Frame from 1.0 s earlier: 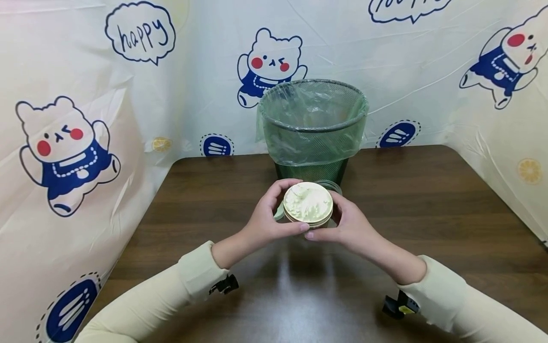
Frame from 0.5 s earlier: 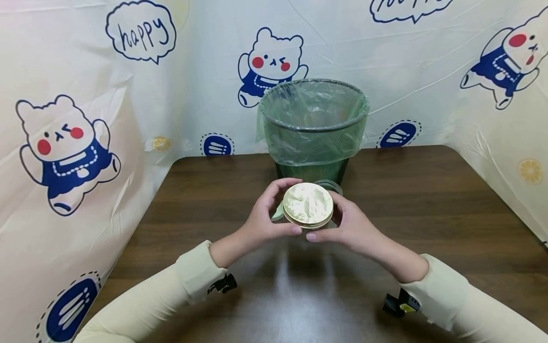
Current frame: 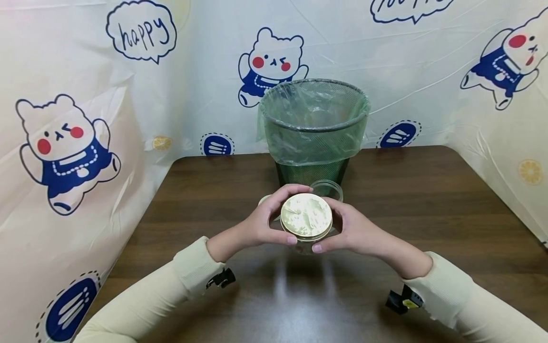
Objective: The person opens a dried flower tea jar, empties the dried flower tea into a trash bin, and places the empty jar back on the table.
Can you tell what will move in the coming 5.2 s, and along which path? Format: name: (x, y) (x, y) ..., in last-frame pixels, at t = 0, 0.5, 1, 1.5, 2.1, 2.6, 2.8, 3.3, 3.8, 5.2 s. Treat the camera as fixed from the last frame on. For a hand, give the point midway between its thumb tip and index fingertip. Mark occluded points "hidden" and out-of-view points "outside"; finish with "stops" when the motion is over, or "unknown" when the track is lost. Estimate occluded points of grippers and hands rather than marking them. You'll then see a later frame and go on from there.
gold metal jar lid: (307, 215) (308, 214) (307, 205) (293, 195) (278, 196) (279, 209) (279, 213) (287, 226) (291, 232) (291, 234)
short clear plastic tea jar: (307, 235) (308, 235) (310, 227) (319, 216) (338, 203) (350, 191) (353, 188) (357, 185) (360, 185) (374, 174)
dried flower tea buds: hidden hidden hidden (319, 218) (337, 206) (347, 197) (349, 193) (353, 191) (355, 190) (368, 181)
left hand: (297, 212) (301, 213) (300, 205) (286, 193) (270, 196) (271, 209) (272, 213) (278, 226) (283, 231) (280, 232)
right hand: (300, 226) (301, 226) (302, 222) (311, 215) (335, 203) (343, 192) (347, 188) (351, 186) (354, 185) (369, 173)

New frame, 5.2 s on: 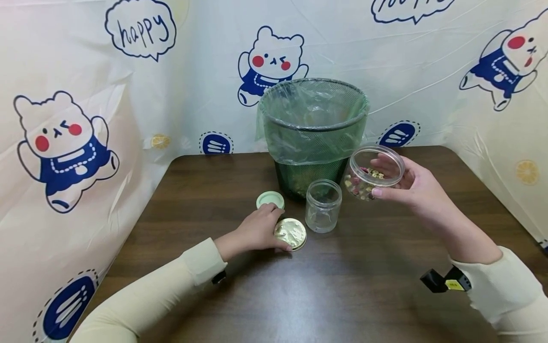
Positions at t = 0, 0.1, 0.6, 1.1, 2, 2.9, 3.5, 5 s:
short clear plastic tea jar: (373, 173) (377, 170) (396, 147) (409, 121) (400, 78) (384, 64) (366, 67) (351, 77)
dried flower tea buds: (367, 181) (370, 178) (388, 157) (397, 136) (392, 94) (381, 82) (369, 77) (352, 88)
left hand: (279, 231) (279, 226) (269, 182) (255, 140) (262, 104) (267, 108) stops
right hand: (368, 173) (371, 170) (389, 148) (399, 120) (395, 72) (375, 63) (356, 68) (347, 74)

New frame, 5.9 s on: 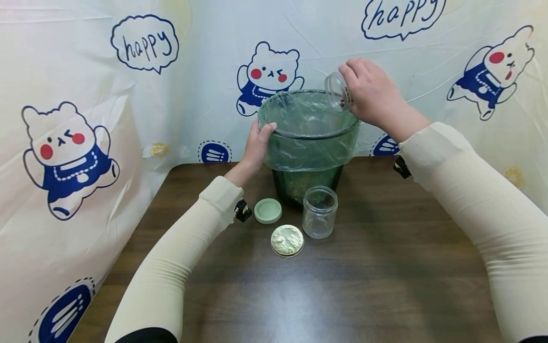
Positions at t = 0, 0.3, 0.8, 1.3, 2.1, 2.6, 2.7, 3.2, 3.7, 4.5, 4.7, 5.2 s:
short clear plastic tea jar: (343, 89) (343, 89) (341, 90) (339, 89) (337, 89) (340, 88) (340, 87) (341, 83) (342, 86) (347, 78) (354, 77) (371, 83)
dried flower tea buds: (345, 99) (338, 103) (337, 109) hidden hidden hidden hidden hidden hidden hidden hidden hidden
right hand: (340, 84) (340, 84) (337, 83) (334, 78) (327, 85) (326, 87) (325, 86) (325, 91) (325, 93) (344, 69) (350, 73) (365, 82)

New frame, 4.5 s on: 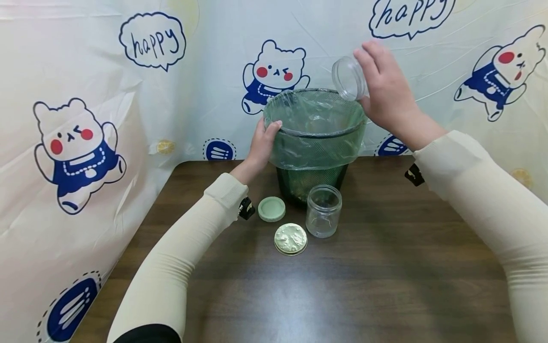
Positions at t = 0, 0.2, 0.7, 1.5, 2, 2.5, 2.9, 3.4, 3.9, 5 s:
short clear plastic tea jar: (355, 77) (361, 76) (378, 82) (399, 116) (386, 148) (371, 178) (362, 197) (358, 206) (356, 208) (354, 209)
right hand: (352, 68) (357, 73) (372, 81) (389, 118) (380, 152) (366, 181) (357, 198) (353, 207) (351, 209) (349, 210)

